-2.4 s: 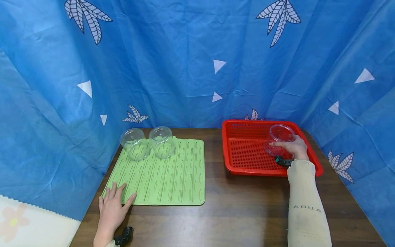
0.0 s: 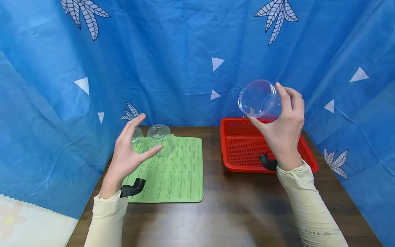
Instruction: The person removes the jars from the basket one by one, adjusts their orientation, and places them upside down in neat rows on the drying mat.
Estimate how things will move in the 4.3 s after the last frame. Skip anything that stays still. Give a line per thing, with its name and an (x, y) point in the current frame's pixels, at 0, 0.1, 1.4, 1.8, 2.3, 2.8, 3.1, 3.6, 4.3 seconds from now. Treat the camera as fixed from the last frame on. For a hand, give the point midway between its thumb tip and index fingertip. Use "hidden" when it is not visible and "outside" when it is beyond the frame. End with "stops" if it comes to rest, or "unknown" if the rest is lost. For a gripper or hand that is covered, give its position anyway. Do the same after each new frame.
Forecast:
clear plastic jar: (262, 101) (257, 101) (212, 117) (211, 121) (210, 125) (211, 130) (213, 133) (210, 132) (199, 123)
left hand: (151, 132) (156, 128) (199, 118) (198, 122) (196, 126) (196, 130) (197, 132) (194, 130) (176, 136)
right hand: (264, 97) (257, 99) (200, 116) (199, 118) (205, 138) (232, 125) (226, 129) (224, 127) (204, 118)

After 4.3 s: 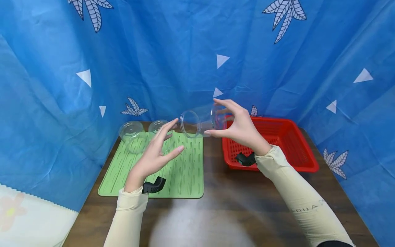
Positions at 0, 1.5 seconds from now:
clear plastic jar: (203, 121) (186, 135)
left hand: (179, 134) (123, 180)
right hand: (208, 116) (181, 128)

